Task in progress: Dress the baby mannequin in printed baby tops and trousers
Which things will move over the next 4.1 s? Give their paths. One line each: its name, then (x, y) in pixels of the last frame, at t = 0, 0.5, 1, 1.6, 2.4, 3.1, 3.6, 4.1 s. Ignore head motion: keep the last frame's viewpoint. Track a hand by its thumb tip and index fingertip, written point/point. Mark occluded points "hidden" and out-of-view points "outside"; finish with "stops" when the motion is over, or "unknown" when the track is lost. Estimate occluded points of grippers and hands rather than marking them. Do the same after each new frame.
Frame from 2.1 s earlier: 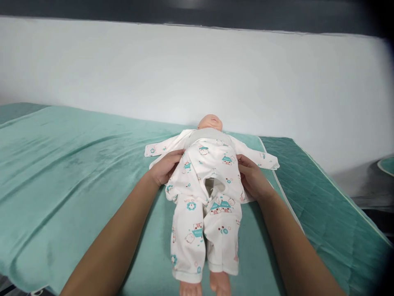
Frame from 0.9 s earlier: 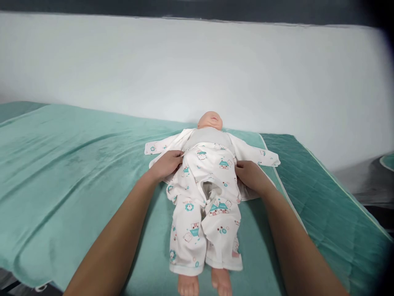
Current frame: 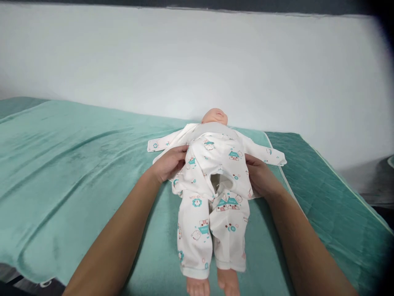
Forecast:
white printed baby trousers: (212, 196) (213, 197) (212, 196) (211, 196) (210, 198) (211, 191) (213, 188) (211, 184)
left hand: (195, 159)/(201, 150) (193, 167)/(201, 154) (192, 157)/(196, 152) (189, 153)/(193, 146) (198, 145)/(201, 143) (198, 131)/(198, 135) (199, 125)/(197, 129) (201, 136)/(209, 129)
right hand: (232, 164)/(228, 157) (233, 171)/(227, 164) (235, 165)/(231, 161) (239, 154)/(237, 150) (236, 153)/(237, 155) (230, 139)/(232, 142) (230, 132)/(233, 138) (231, 135)/(223, 131)

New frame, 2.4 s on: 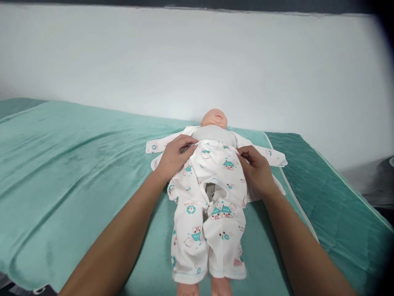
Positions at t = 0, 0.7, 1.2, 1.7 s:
white printed baby trousers: (209, 201) (210, 193) (212, 190) (210, 186)
left hand: (196, 146)/(199, 145) (197, 132)/(197, 136) (198, 126)/(195, 130) (200, 138)/(207, 130)
right hand: (235, 154)/(236, 156) (229, 140)/(232, 143) (229, 133)/(232, 139) (230, 136)/(222, 132)

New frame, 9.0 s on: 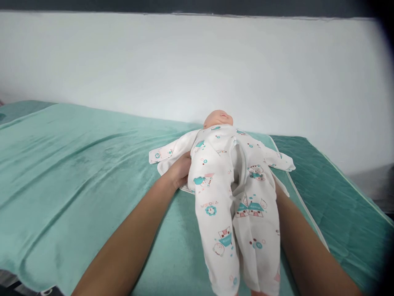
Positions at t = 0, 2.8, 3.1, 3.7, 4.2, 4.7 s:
white printed baby trousers: (233, 194) (221, 192) (221, 193) (218, 193) stops
left hand: (207, 159)/(210, 152) (197, 147)/(207, 145) (192, 140)/(203, 142) (189, 138)/(192, 135) (200, 137)/(199, 139) (196, 131)/(193, 135)

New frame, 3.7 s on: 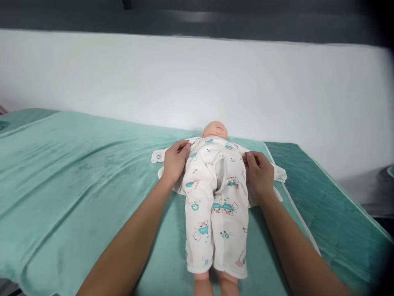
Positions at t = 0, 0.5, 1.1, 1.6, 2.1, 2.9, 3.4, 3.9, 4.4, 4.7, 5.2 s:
white printed baby trousers: (216, 197) (213, 196) (215, 197) (215, 196) (216, 192) (213, 198) (216, 212) (216, 201) (218, 206) (217, 205) (219, 223)
left hand: (189, 145)/(191, 142) (199, 144)/(197, 146) (195, 139)/(192, 142) (196, 143)/(202, 141) (188, 186)/(190, 172) (182, 190)/(185, 185) stops
right hand: (248, 153)/(244, 155) (231, 147)/(233, 151) (231, 142)/(236, 149) (233, 148)/(226, 144) (241, 186)/(243, 168) (213, 271)/(204, 262) outside (242, 281)/(235, 272) outside outside/(241, 276) outside

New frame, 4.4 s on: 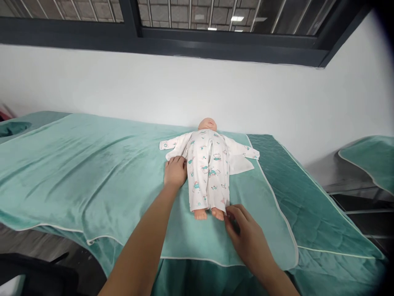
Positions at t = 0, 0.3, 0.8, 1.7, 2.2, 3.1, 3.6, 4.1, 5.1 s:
left hand: (184, 163)/(186, 162) (183, 164)/(186, 162) (184, 163)/(186, 162) (184, 164)/(186, 162) (185, 164)/(187, 162) (201, 175)/(203, 170) (196, 170)/(197, 167) (184, 176)/(186, 176) (166, 157)/(165, 159)
right hand: (226, 217)/(223, 212) (223, 213)/(223, 204) (222, 222)/(216, 210) (212, 211)/(200, 195) (231, 189)/(221, 182) (215, 172)/(212, 170) unknown

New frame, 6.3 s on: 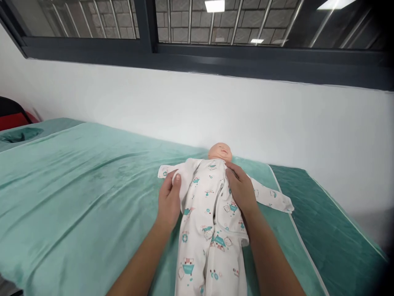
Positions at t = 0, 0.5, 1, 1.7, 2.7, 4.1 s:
white printed baby top: (214, 189) (217, 189) (220, 191) (219, 191) (220, 193) (221, 198)
left hand: (179, 180)/(185, 175) (202, 222)/(212, 215) (184, 206)/(181, 224) (187, 210)/(182, 225) (186, 211)/(182, 229) (185, 205)/(178, 221)
right hand: (228, 170)/(225, 164) (230, 171)/(229, 166) (232, 217)/(250, 232) (250, 248)/(243, 242) (253, 250)/(250, 252) outside

